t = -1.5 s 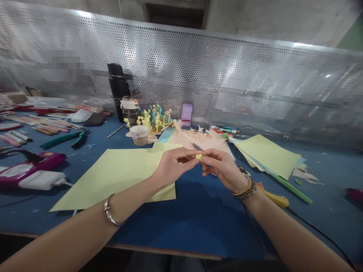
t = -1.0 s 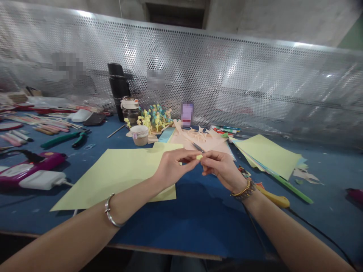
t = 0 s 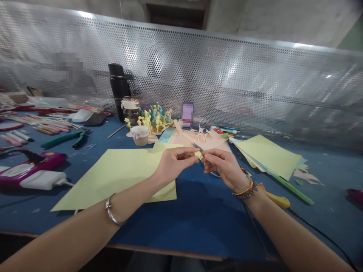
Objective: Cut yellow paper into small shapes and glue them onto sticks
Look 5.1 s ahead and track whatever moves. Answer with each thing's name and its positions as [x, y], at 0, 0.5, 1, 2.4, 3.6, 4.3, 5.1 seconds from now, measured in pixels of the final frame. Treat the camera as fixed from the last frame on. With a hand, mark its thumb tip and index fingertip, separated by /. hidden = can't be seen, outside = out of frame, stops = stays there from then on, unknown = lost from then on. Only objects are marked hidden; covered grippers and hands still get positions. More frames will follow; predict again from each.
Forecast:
right hand: [204, 156]/[201, 156] [201, 159]/[201, 162] [201, 160]/[201, 162] [202, 158]/[201, 163] [200, 163]/[202, 159] [201, 158]/[202, 155] [200, 161]/[201, 154]

